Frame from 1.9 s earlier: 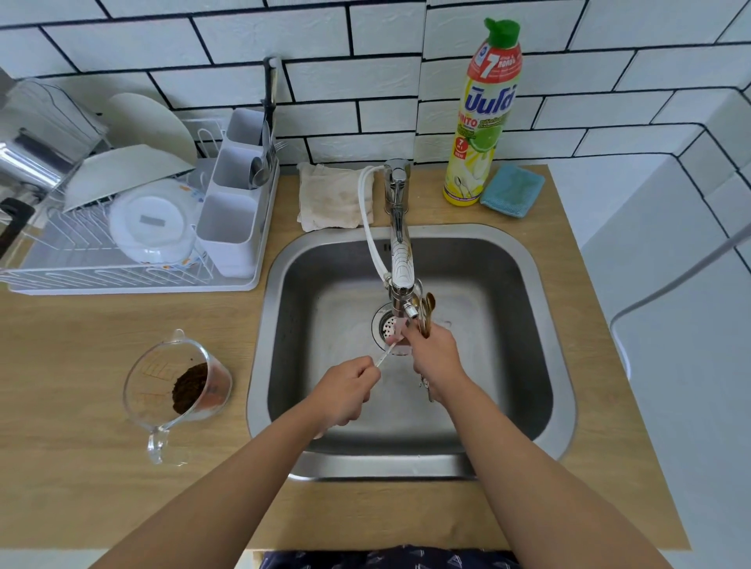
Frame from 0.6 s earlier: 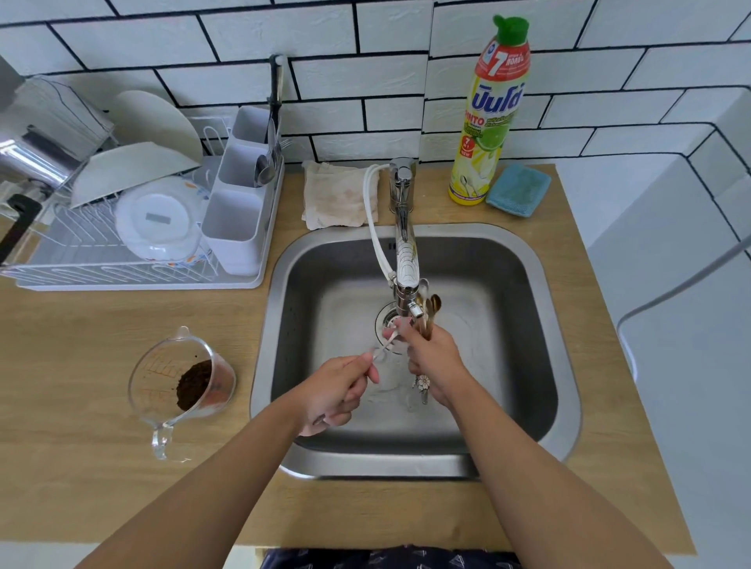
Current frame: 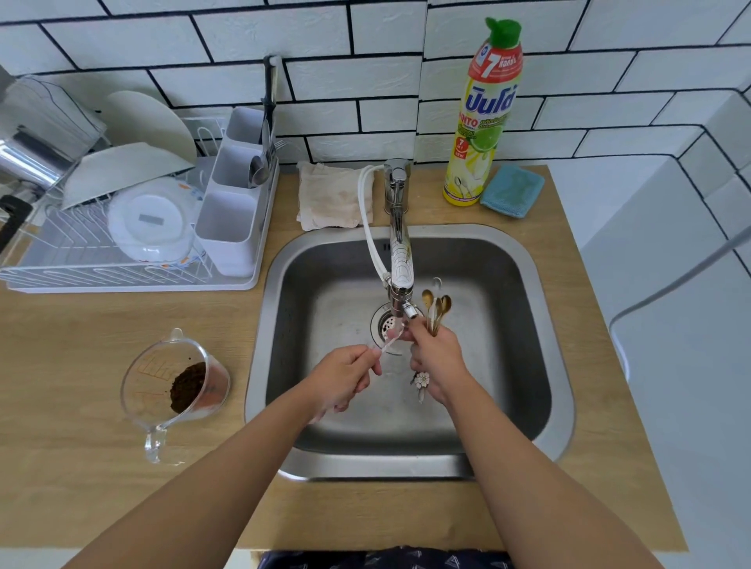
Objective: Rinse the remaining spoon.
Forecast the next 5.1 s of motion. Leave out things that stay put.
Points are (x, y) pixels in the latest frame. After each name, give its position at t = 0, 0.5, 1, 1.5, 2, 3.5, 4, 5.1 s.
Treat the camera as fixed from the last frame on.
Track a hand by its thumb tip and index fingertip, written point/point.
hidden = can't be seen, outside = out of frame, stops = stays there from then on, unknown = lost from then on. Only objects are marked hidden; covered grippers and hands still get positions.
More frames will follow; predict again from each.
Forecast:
long silver spoon: (383, 351) (427, 323) (405, 333) (386, 343) (387, 345) (403, 333) (407, 328) (378, 354)
bunch of gold and silver spoons: (431, 336) (474, 326) (449, 332) (429, 334) (427, 335) (457, 324) (444, 325) (419, 340)
left hand: (378, 347)/(378, 375) (417, 317)/(414, 338) (393, 338)/(405, 353) (390, 332)/(380, 361) (381, 338)/(381, 368) (403, 325)/(392, 349) (398, 323)/(399, 350) (373, 353)/(354, 390)
right hand: (409, 315)/(400, 321) (455, 303)/(451, 311) (419, 316)/(416, 319) (401, 322)/(399, 327) (392, 329)/(401, 334) (437, 300)/(430, 304) (418, 305)/(419, 314) (399, 316)/(387, 335)

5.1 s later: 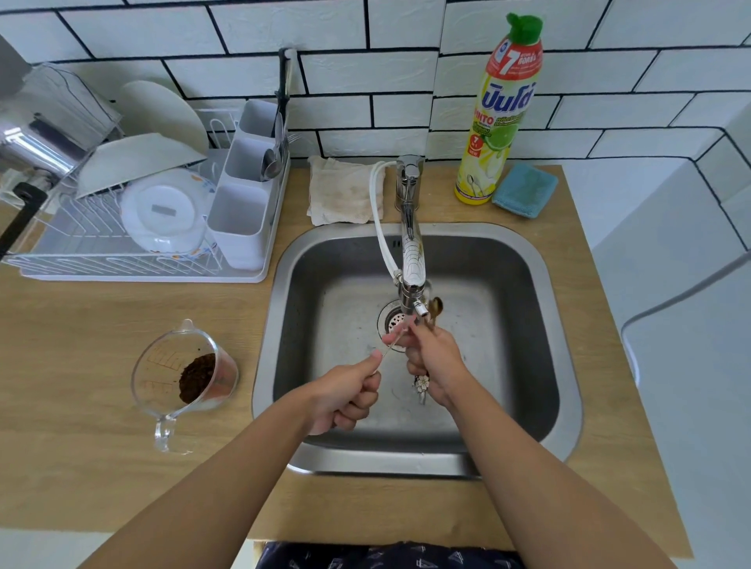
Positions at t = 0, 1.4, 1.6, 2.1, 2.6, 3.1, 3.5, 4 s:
bunch of gold and silver spoons: (427, 338) (409, 332) (401, 341) (388, 348) (393, 358) (397, 364) (395, 354) (393, 349)
left hand: (381, 350)/(362, 387) (419, 349)/(413, 361) (407, 358)/(400, 373) (390, 361)/(389, 375) (393, 359)/(397, 379) (391, 346)/(404, 385) (394, 358)/(397, 379) (393, 348)/(399, 364)
right hand: (408, 314)/(395, 333) (400, 313)/(380, 327) (407, 315)/(398, 305) (410, 316)/(401, 308) (414, 314)/(402, 313) (405, 316)/(403, 300) (399, 314)/(386, 311) (403, 315)/(400, 313)

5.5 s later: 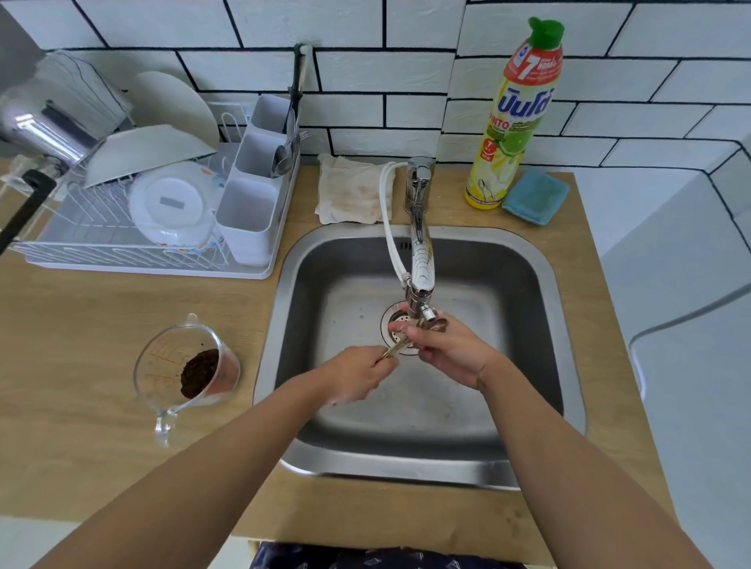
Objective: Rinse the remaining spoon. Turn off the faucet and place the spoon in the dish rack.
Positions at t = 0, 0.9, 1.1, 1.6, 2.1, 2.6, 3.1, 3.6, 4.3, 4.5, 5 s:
bunch of gold and silver spoons: (397, 347) (411, 332) (436, 312) (344, 348) (349, 339) (336, 341) (331, 340) (326, 307) (332, 314) (341, 349) (407, 351)
left hand: (394, 356)/(380, 373) (412, 350)/(396, 361) (439, 323)/(432, 346) (353, 356)/(353, 365) (352, 342)/(346, 361) (332, 348)/(334, 354) (343, 337)/(342, 357) (329, 317)/(328, 331) (334, 324)/(327, 334) (338, 369)/(333, 376) (423, 370)/(411, 374)
right hand: (402, 333)/(399, 313) (428, 316)/(439, 306) (445, 294)/(454, 289) (446, 333)/(465, 340) (435, 347)/(448, 347) (453, 278)/(452, 254) (452, 240)/(420, 183) (463, 292)/(462, 307) (452, 329)/(458, 325) (422, 353)/(436, 350) (405, 325)/(395, 336)

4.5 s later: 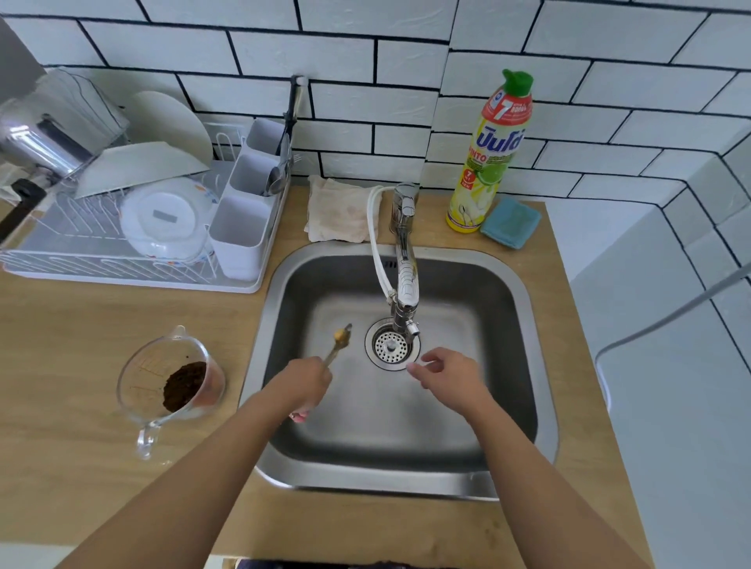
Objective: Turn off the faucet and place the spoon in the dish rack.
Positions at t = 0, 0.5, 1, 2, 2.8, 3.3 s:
bunch of gold and silver spoons: (326, 363) (391, 364) (409, 364) (435, 273) (274, 195) (265, 184)
left hand: (323, 383)/(317, 390) (407, 383)/(395, 387) (333, 327)/(370, 344) (244, 236)/(296, 236) (196, 181)/(222, 183) (213, 184)/(231, 183)
right hand: (405, 367)/(418, 365) (390, 340)/(379, 350) (411, 345)/(393, 357) (431, 242)/(406, 262) (252, 204)/(257, 214) (238, 217)/(282, 204)

